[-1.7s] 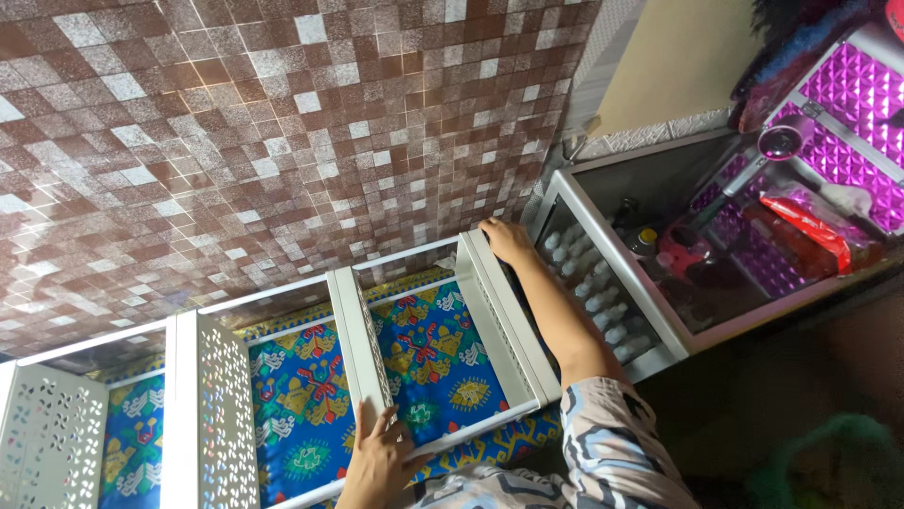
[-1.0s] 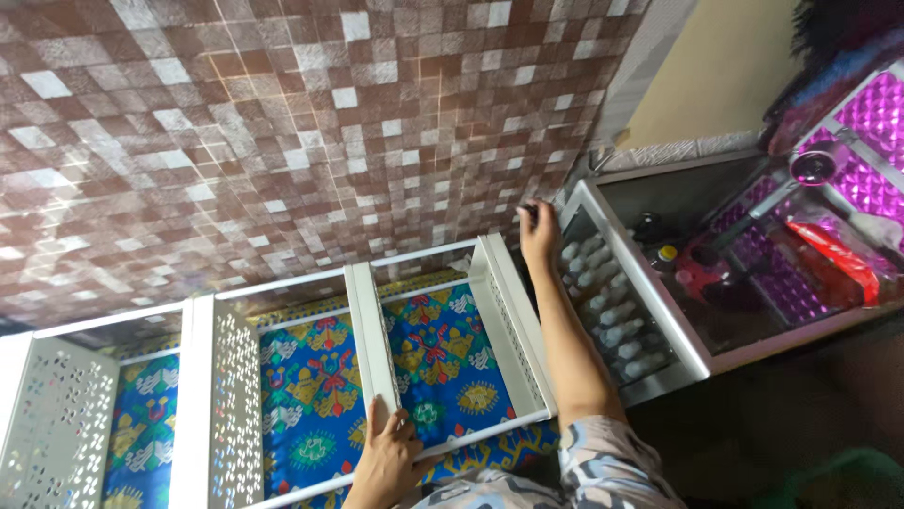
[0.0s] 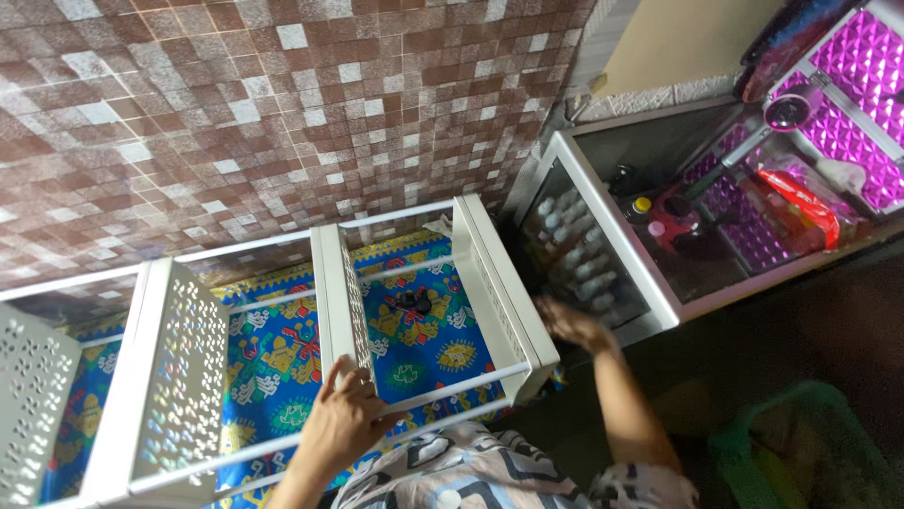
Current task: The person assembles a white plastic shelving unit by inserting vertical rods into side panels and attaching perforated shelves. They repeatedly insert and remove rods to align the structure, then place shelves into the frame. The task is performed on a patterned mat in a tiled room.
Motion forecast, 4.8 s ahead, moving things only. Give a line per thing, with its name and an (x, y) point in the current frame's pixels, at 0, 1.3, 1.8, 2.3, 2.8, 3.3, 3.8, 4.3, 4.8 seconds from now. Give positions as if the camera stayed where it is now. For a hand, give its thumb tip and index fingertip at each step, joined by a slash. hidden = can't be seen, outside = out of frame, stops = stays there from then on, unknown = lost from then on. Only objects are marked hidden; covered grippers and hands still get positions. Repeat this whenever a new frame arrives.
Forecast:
white plastic shelving unit: (254, 361) (238, 295) (234, 307) (233, 303) (226, 306) (229, 310) (224, 313) (223, 309) (217, 306)
white perforated shelf tray: (497, 300) (492, 222) (487, 226) (484, 215) (472, 224) (475, 220) (476, 229) (469, 222) (470, 224)
bunch of black caster wheels: (410, 300) (410, 300) (410, 300) (410, 300) (410, 300) (410, 300) (427, 346) (415, 345) (416, 279)
left hand: (405, 414)/(385, 407) (338, 287)/(324, 250) (336, 295)/(321, 255) (330, 289)/(312, 255) (329, 298)/(311, 260) (328, 307)/(309, 266) (332, 309)/(314, 270) (333, 302)/(312, 264) (337, 325)/(316, 281)
right hand: (544, 299)/(531, 315) (532, 227)/(541, 214) (544, 262)/(553, 258) (490, 293)/(499, 280) (483, 299)/(482, 289) (498, 291)/(505, 289) (431, 355)/(436, 319) (409, 359)/(412, 334) (412, 279)/(419, 273)

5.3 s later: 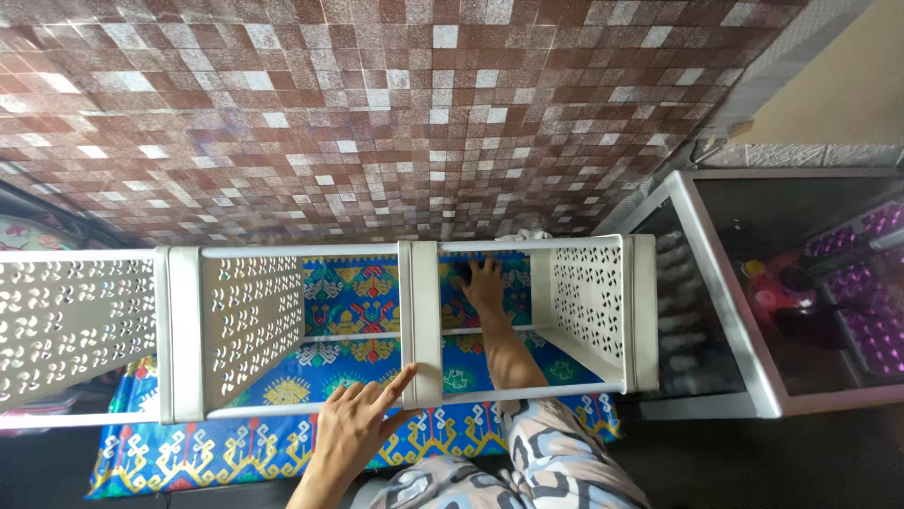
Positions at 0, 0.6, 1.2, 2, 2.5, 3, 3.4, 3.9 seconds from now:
white plastic shelving unit: (311, 325) (339, 349) (344, 371) (355, 320) (352, 287) (353, 318) (357, 352) (355, 368)
white perforated shelf tray: (596, 304) (598, 335) (580, 350) (584, 332) (566, 337) (575, 335) (590, 345) (587, 350)
bunch of black caster wheels: (473, 271) (495, 263) stops
left hand: (414, 412)/(410, 357) (405, 482)/(432, 464) outside (588, 447)/(591, 434) (567, 435)/(566, 428) (577, 450)/(578, 440) (588, 470)/(583, 455) (585, 471)/(579, 455)
right hand: (456, 276)/(471, 254) (576, 491)/(568, 490) (582, 454)/(585, 447) (903, 226)/outside outside (705, 324)/(736, 294) (621, 456)/(607, 433) (606, 475)/(596, 448)

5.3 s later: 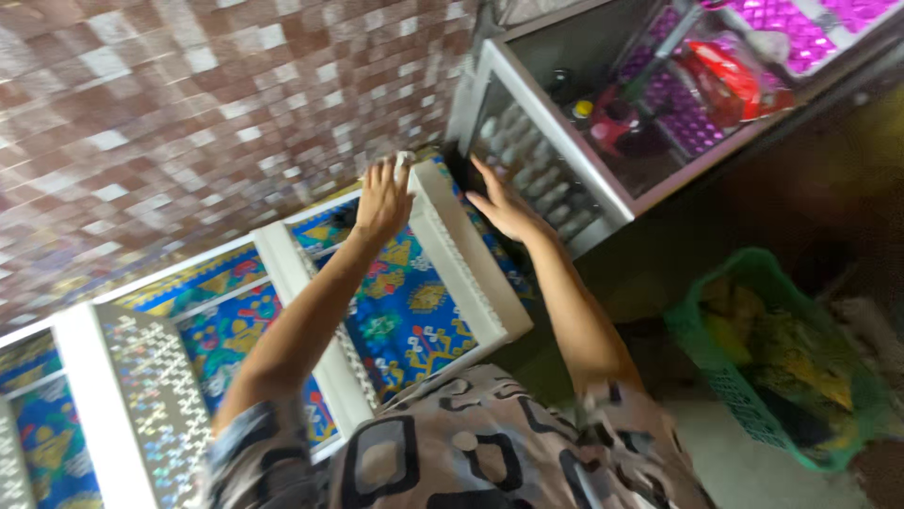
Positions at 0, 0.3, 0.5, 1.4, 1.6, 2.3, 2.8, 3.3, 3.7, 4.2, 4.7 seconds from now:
white plastic shelving unit: (212, 375) (226, 350) (238, 373) (203, 340) (206, 325) (180, 318) (145, 366) (133, 432) (129, 354) (161, 344) (217, 368)
white perforated shelf tray: (459, 257) (463, 253) (472, 254) (474, 202) (481, 210) (472, 196) (492, 215) (531, 264) (464, 178) (463, 201) (482, 214)
white plastic rod: hidden hidden hidden (431, 266) (442, 268) hidden hidden hidden (413, 257) (415, 274) (374, 182)
left hand: (415, 197)/(407, 168) (440, 386)/(429, 359) (396, 423)/(401, 389) (323, 190)/(302, 155) (463, 251)/(445, 216) (485, 266)/(505, 233) (508, 316)/(491, 304) (536, 402)/(512, 380) (466, 246)/(447, 236) (373, 349)/(351, 348) (97, 316)/(74, 313)
right hand: (479, 206)/(480, 171) (507, 351)/(511, 312) (501, 342)/(520, 313) (490, 209)/(491, 157) (510, 255)/(493, 201) (515, 251)/(493, 228) (533, 293)/(529, 283) (585, 362)/(542, 345) (503, 241)/(529, 170) (472, 276)/(492, 255) (492, 248)/(508, 208)

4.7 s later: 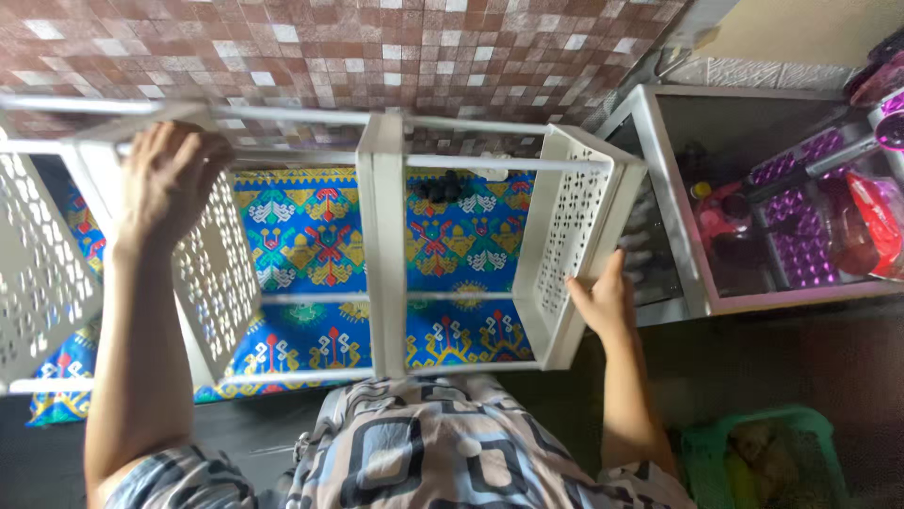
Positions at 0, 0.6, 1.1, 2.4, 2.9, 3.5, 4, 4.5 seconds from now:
white plastic shelving unit: (297, 254) (296, 243) (302, 217) (297, 233) (294, 225) (290, 227) (324, 222) (321, 221)
white perforated shelf tray: (576, 240) (530, 215) (530, 209) (526, 200) (523, 192) (526, 202) (547, 204) (542, 204)
white plastic rod: (473, 368) (479, 316) (478, 298) (465, 292) (463, 294) (464, 300) (487, 298) (482, 293)
white plastic rod: (506, 164) (454, 117) (456, 108) (451, 112) (455, 111) (452, 117) (470, 112) (466, 113)
white plastic rod: (477, 124) (440, 160) (446, 159) (441, 165) (443, 165) (441, 168) (458, 162) (458, 166)
left hand: (231, 161)/(217, 149) (274, 118)/(267, 118) (284, 102)/(285, 105) (536, 290)/(530, 283) (534, 288)/(526, 283) (523, 294)/(516, 281) (504, 313)/(505, 291) (527, 305)/(539, 286)
right hand: (569, 276)/(603, 247) (532, 201)/(560, 178) (527, 182)/(557, 164) (539, 257)/(554, 227) (536, 234)/(562, 214) (536, 255)/(566, 227) (580, 290)/(592, 273) (527, 295)/(558, 286)

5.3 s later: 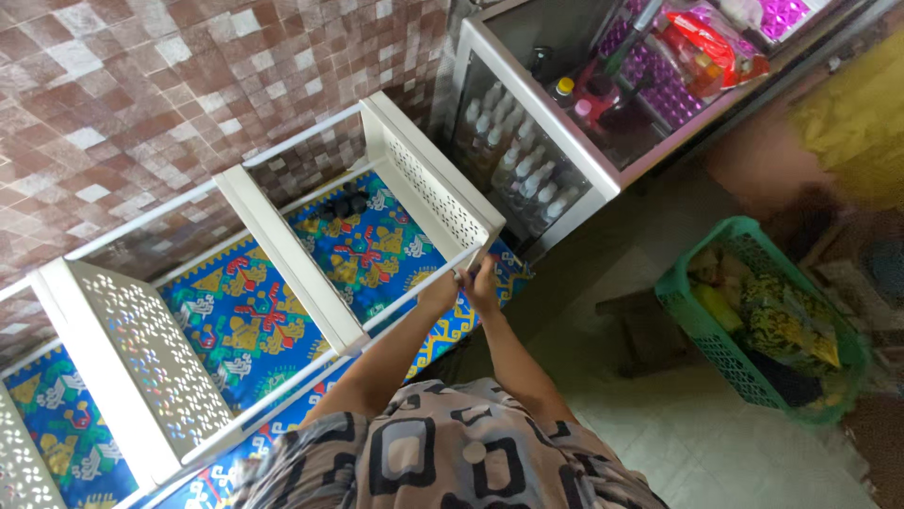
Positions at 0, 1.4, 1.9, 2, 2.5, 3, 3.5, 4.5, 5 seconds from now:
white plastic shelving unit: (219, 318) (204, 308) (184, 308) (186, 306) (176, 301) (186, 309) (178, 302) (183, 309) (185, 299)
white perforated shelf tray: (428, 181) (422, 172) (405, 182) (408, 190) (411, 198) (412, 192) (410, 187) (428, 197) (423, 186)
white plastic rod: (421, 300) (419, 243) (413, 240) stops
white plastic rod: (418, 290) (414, 284) (400, 297) (397, 299) (397, 287) (419, 297) (427, 288) hidden hidden
white plastic rod: (301, 136) (289, 126) (271, 138) (271, 138) (266, 127) (286, 147) (286, 146) (296, 150) (297, 146)
white plastic rod: (325, 189) (312, 172) hidden hidden hidden (304, 192) (304, 182) (302, 171) (308, 175)
left hand: (465, 276)/(458, 265) (378, 205)/(373, 201) (345, 109)/(341, 104) (347, 105)/(342, 99) (340, 104)/(335, 88) (356, 167)/(346, 147) (360, 151)/(352, 140) (358, 143)/(358, 134) (365, 143)/(358, 139)
right hand: (460, 266)/(481, 246) (484, 189)/(488, 158) (372, 149)/(364, 109) (357, 128)/(349, 95) (358, 119)/(353, 96) (370, 145)/(376, 97) (378, 137)/(376, 98) (373, 124)/(377, 101) (384, 122)/(384, 82)

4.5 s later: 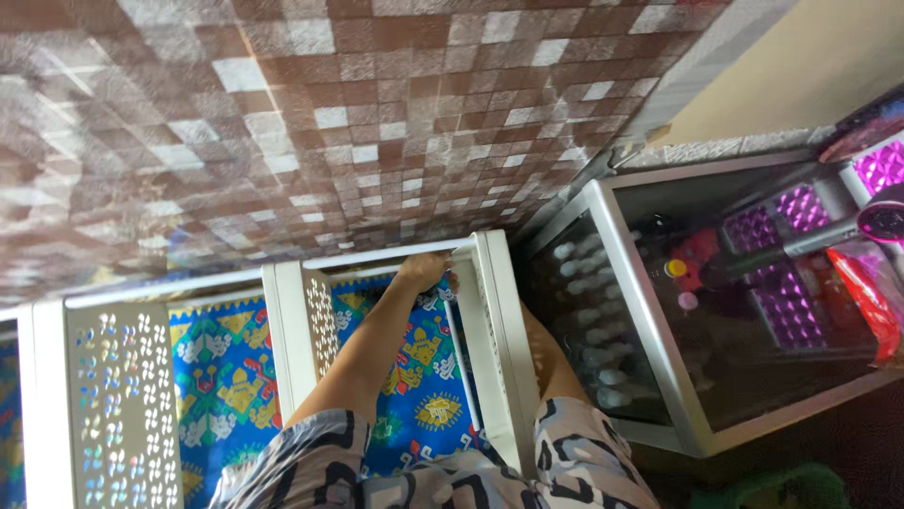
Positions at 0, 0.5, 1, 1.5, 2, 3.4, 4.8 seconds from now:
white plastic shelving unit: (198, 403) (204, 402) (193, 412) (189, 435) outside outside (167, 468)
white perforated shelf tray: (497, 353) (499, 354) (511, 380) (525, 370) (507, 384) (513, 369) (513, 369)
white plastic rod: hidden hidden outside outside outside (432, 453) (430, 442)
white plastic rod: (386, 253) (388, 254) (382, 264) (382, 264) (382, 264) (382, 264) (416, 360)
white plastic rod: (381, 271) (385, 276) (381, 285) (378, 305) stops
left hand: (449, 265)/(452, 254) (455, 268)/(450, 257) (450, 277)/(449, 269) (424, 317)/(431, 290) outside/(332, 506) outside outside
right hand: (473, 264)/(487, 237) (489, 280)/(505, 239) (508, 326)/(512, 286) (563, 324)/(563, 288) (536, 317)/(541, 299) (404, 403)/(399, 385) (388, 347)/(400, 321)

